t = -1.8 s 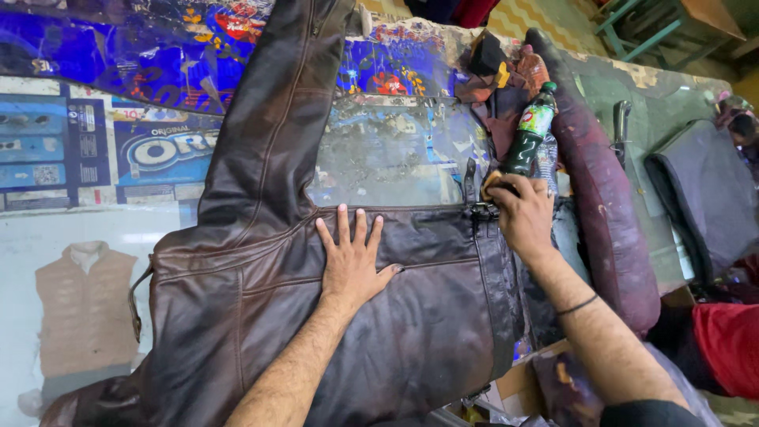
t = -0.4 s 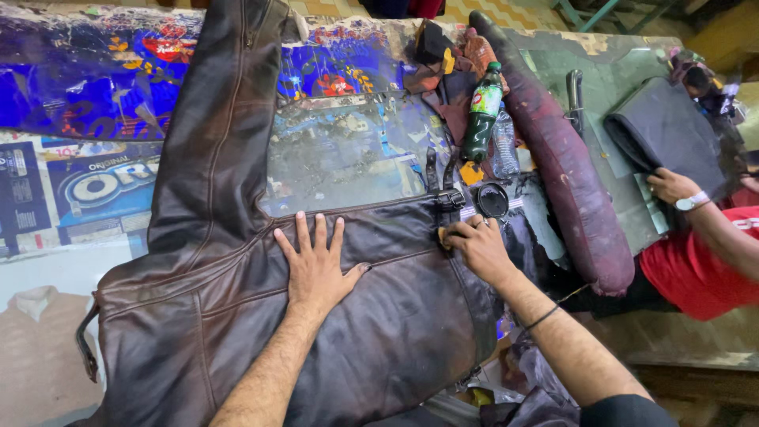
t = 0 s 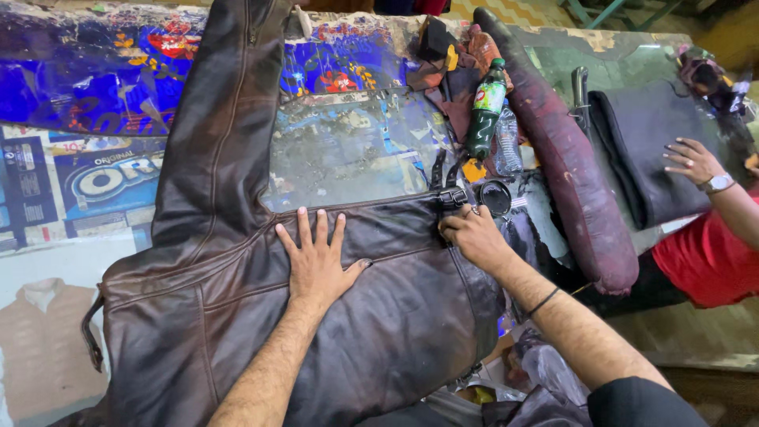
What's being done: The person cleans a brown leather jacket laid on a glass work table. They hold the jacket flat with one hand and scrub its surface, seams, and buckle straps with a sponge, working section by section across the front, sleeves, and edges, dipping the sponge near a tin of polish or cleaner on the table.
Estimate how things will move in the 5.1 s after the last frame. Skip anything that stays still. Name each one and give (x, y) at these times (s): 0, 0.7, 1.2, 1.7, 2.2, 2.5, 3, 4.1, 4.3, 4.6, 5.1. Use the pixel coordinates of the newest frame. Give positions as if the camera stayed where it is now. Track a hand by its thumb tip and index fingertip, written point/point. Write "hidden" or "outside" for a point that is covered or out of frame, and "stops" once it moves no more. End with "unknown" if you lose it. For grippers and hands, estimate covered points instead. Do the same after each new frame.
small yellow sponge: (445, 231) (442, 215) (440, 226) (448, 247) (431, 227) (492, 220) (511, 247) (430, 239) (406, 251) (416, 250) (431, 260)
left hand: (367, 264)/(340, 214) (367, 263)/(339, 213) (362, 261)/(334, 211) (356, 263)/(330, 213) (350, 263)/(326, 214) (349, 263)/(325, 214) (349, 267)/(325, 217) (349, 263)/(329, 214) (346, 268)/(326, 217) (351, 267)/(329, 216) (353, 268)/(332, 217)
right hand: (456, 234)/(447, 231) (454, 228)/(445, 219) (450, 229)/(442, 227) (465, 250)/(448, 247) (443, 240)/(431, 236) (501, 237)/(496, 228) (512, 252)/(512, 241) (433, 247)/(431, 239) (417, 251)/(414, 247) (423, 250)/(422, 244) (427, 251)/(425, 242)

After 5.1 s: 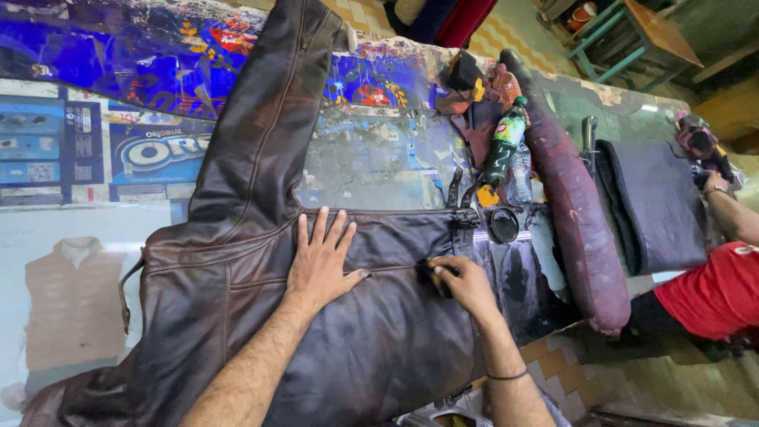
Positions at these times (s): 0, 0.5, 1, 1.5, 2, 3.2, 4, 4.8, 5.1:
small yellow sponge: (438, 276) (447, 258) (459, 254) (430, 241) (415, 253) (439, 265) (413, 263) (438, 260) (456, 258)
left hand: (365, 274)/(352, 222) (367, 274)/(352, 223) (366, 275)/(353, 223) (366, 276)/(353, 223) (361, 277)/(348, 224) (353, 270)/(345, 227) (336, 246)/(331, 217) (332, 247)/(327, 218) (330, 249)/(325, 219)
right hand: (435, 267)/(434, 259) (452, 272)/(441, 263) (463, 271)/(453, 264) (430, 261)/(426, 253) (420, 275)/(411, 264) (440, 283)/(436, 269) (417, 266)/(404, 268) (450, 257)/(441, 262) (478, 260)/(462, 258)

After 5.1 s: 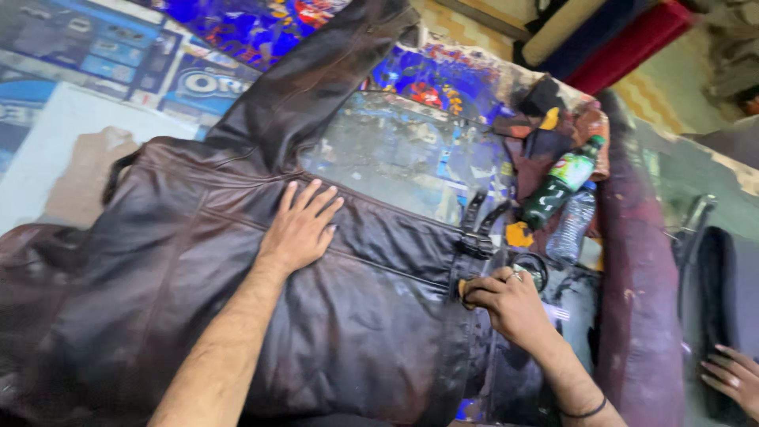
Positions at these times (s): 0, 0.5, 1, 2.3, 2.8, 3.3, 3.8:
small yellow sponge: (466, 292) (542, 285) (539, 357) (434, 239) (370, 220) (443, 233) (386, 222)
left hand: (334, 230)/(340, 199) (330, 231)/(338, 200) (331, 232)/(338, 201) (329, 250)/(339, 189) (331, 256)/(340, 191) stops
right hand: (491, 305)/(473, 295) (544, 297)/(546, 285) (535, 357)/(542, 344) (407, 246)/(410, 239) (383, 230)/(386, 222) (435, 249)/(428, 235) (396, 246)/(391, 233)

